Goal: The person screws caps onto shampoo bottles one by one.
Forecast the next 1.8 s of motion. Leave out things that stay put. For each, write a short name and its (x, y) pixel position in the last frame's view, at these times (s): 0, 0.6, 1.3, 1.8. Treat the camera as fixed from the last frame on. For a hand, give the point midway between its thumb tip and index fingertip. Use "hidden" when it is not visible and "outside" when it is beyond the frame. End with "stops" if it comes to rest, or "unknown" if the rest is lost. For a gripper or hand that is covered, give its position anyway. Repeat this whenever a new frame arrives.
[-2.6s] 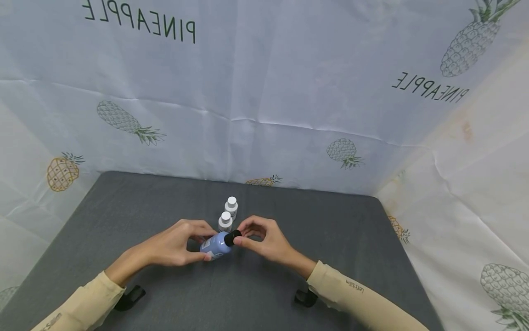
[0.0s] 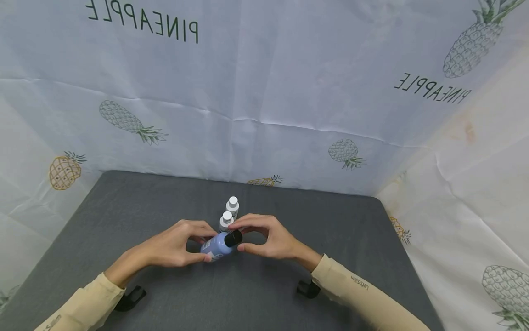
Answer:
right hand: (233, 240) (232, 244) (240, 235) (245, 232)

